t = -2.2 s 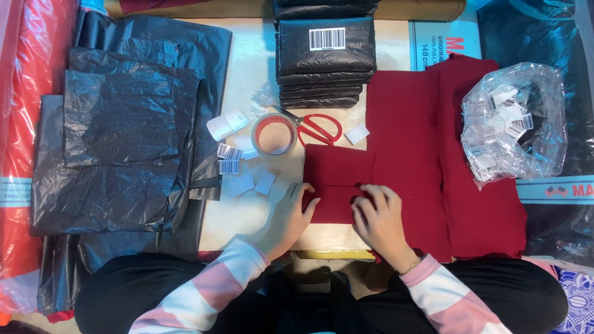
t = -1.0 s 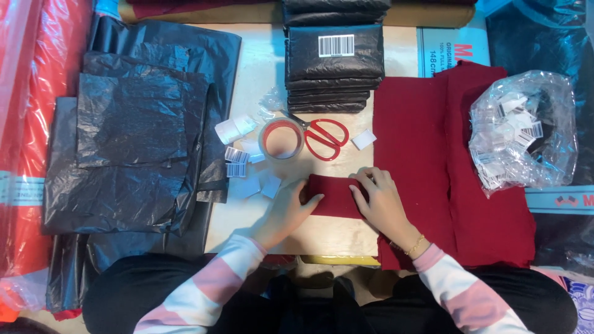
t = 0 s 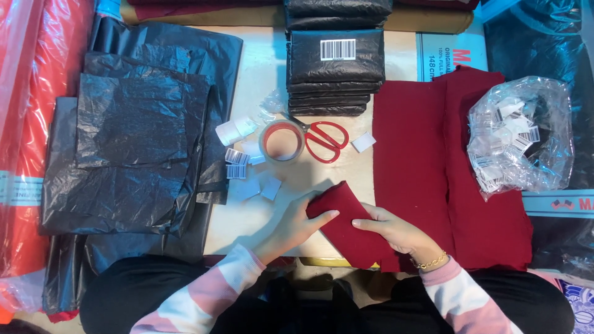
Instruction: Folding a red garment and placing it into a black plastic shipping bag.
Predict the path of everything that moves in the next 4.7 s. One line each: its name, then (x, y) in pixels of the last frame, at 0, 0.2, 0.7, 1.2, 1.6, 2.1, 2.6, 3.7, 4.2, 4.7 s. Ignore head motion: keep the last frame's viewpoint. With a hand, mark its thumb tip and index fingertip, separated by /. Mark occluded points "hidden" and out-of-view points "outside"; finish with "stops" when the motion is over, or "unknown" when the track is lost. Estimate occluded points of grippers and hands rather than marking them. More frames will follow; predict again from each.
folded red garment: (350, 225) (351, 224) (349, 220) (348, 211) (346, 210) (341, 210) (341, 210) (406, 173) (403, 174) (413, 172)
left hand: (349, 209)/(340, 199) (348, 209)/(340, 197) (341, 208)/(332, 187) (342, 220)/(338, 206) (339, 217)/(333, 205) (336, 213)/(329, 202) (338, 214)/(330, 202) (178, 143)/(168, 136) (186, 148)/(167, 138) (164, 141)/(162, 138)
right hand: (348, 223)/(337, 207) (349, 223)/(338, 205) (351, 220)/(340, 203) (352, 215)/(345, 194) (360, 198)/(359, 180) (417, 182)/(440, 164) (411, 189)/(447, 165) (412, 171)/(422, 162) (410, 170)/(422, 164) (420, 175)/(425, 169)

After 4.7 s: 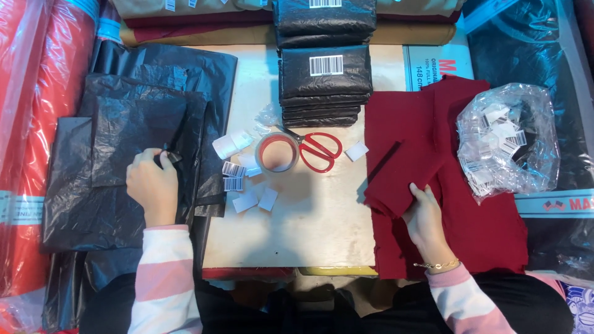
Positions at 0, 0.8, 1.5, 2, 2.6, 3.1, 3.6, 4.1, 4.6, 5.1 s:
folded red garment: (405, 179) (402, 182) (401, 182) (382, 187) (381, 187) (382, 188) (386, 186) (429, 176) stops
small black plastic bag: (139, 139) (151, 138) (158, 139) (158, 139) (158, 139) (154, 139) (141, 123) (307, 225) (306, 235) (297, 226)
left hand: (161, 157)/(160, 154) (166, 147)/(167, 145) (302, 203)/(303, 206) (302, 206)/(305, 208) (204, 172)/(203, 157) (182, 154)/(171, 153) (114, 146)/(125, 115) (360, 285)/(366, 294) (350, 253)/(350, 238) (345, 262)/(354, 258)
right hand: (411, 181)/(417, 175) (408, 185)/(400, 187) (406, 187)/(401, 189) (393, 188)/(386, 187) (393, 187)/(386, 187) (393, 188)/(387, 188) (398, 189)/(392, 181) (438, 181)/(436, 173) (441, 174)/(439, 163) (359, 222)/(364, 208)

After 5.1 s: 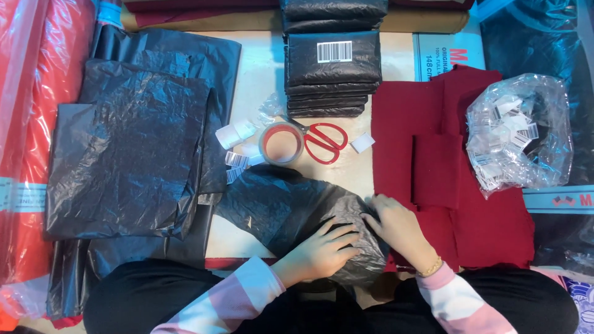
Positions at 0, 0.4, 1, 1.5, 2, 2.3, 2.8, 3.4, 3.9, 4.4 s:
folded red garment: (436, 171) (436, 171) (436, 176) (439, 171) (461, 165) (452, 171) (363, 202) (347, 215) (341, 210) (342, 210)
small black plastic bag: (302, 220) (353, 236) (351, 239) (362, 243) (350, 195) (339, 200) stops
left hand: (349, 257)/(359, 253) (345, 244)/(345, 210) (308, 201)/(299, 186) (304, 192)/(292, 191) (334, 158)/(334, 114) (336, 225)/(336, 189) (353, 209)/(345, 185) (351, 211)/(342, 198) (336, 208)/(318, 180) (345, 214)/(343, 190)
right hand: (364, 217)/(369, 203) (415, 222)/(427, 224) (431, 179)/(454, 198) (427, 174)/(448, 178) (453, 169)/(469, 168) (454, 175)/(463, 157) (364, 198)/(378, 184) (350, 210)/(345, 196) (348, 210)/(358, 205) (370, 200)/(387, 194)

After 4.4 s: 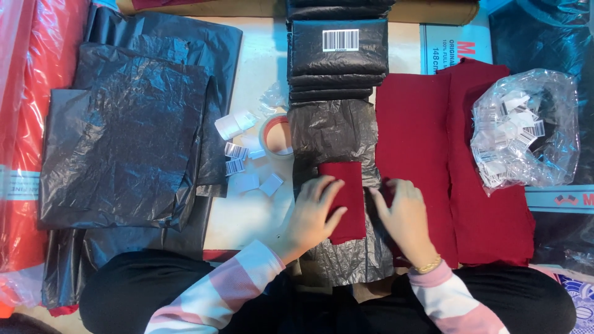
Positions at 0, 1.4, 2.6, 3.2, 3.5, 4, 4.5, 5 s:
folded red garment: (343, 201) (341, 201) (340, 198) (353, 182) (347, 187) (347, 179) (345, 179) (345, 185)
small black plastic bag: (339, 190) (340, 191) (346, 260) stops
left hand: (345, 206)/(344, 182) (335, 204)/(327, 177) (317, 200)/(315, 171) (316, 181)/(306, 179) (302, 171)/(314, 205) (332, 159)/(333, 146) (342, 205)/(347, 175) (316, 246)/(321, 234)
right hand: (371, 192)/(388, 186) (380, 184)/(381, 176) (368, 198)/(368, 189) (356, 210)/(361, 199) (362, 216)/(366, 211) (362, 238)/(355, 227) (363, 226)/(363, 209) (366, 262)/(358, 246)

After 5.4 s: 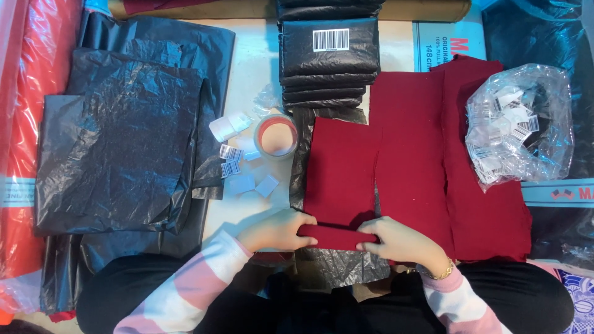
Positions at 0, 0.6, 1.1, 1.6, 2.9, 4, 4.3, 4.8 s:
folded red garment: (342, 186) (343, 184) (343, 183) (342, 182) (345, 165) (331, 204) (332, 212) (321, 211)
left hand: (315, 238)/(320, 229) (318, 223)/(321, 193) (317, 218)/(319, 200) (321, 247)/(329, 217) (319, 195)/(316, 174) (334, 216)/(332, 194) (342, 218)/(334, 197) (329, 206)/(331, 195)
right hand: (363, 247)/(356, 243) (361, 234)/(368, 229) (362, 226)/(376, 214) (356, 248)/(355, 225) (348, 205)/(338, 178) (341, 218)/(341, 202) (338, 226)/(342, 200) (316, 246)/(338, 197)

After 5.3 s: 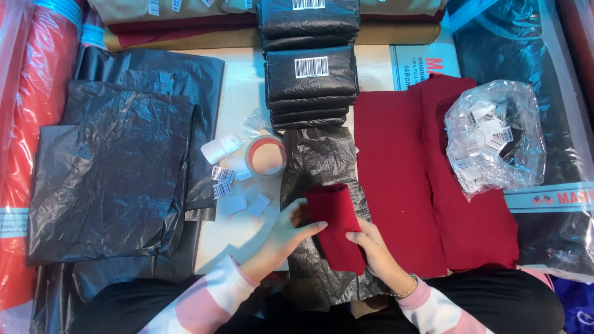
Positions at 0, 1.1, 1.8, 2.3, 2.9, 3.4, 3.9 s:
folded red garment: (336, 227) (331, 216) (328, 215) (330, 216) (331, 210) stops
small black plastic bag: (323, 178) (323, 178) (323, 178) (323, 178) (323, 178) (328, 210) (323, 208)
left hand: (324, 222)/(320, 205) (326, 219)/(321, 209) (320, 219)/(305, 195) (321, 220)/(308, 198) (331, 226)/(340, 204) (345, 221)/(340, 208) (340, 222)/(341, 201)
right hand: (347, 234)/(340, 233) (326, 228)/(327, 208) (350, 213)/(344, 197) (338, 225)/(345, 209) (344, 219)/(351, 202) (360, 217)/(378, 207) (344, 221)/(352, 223)

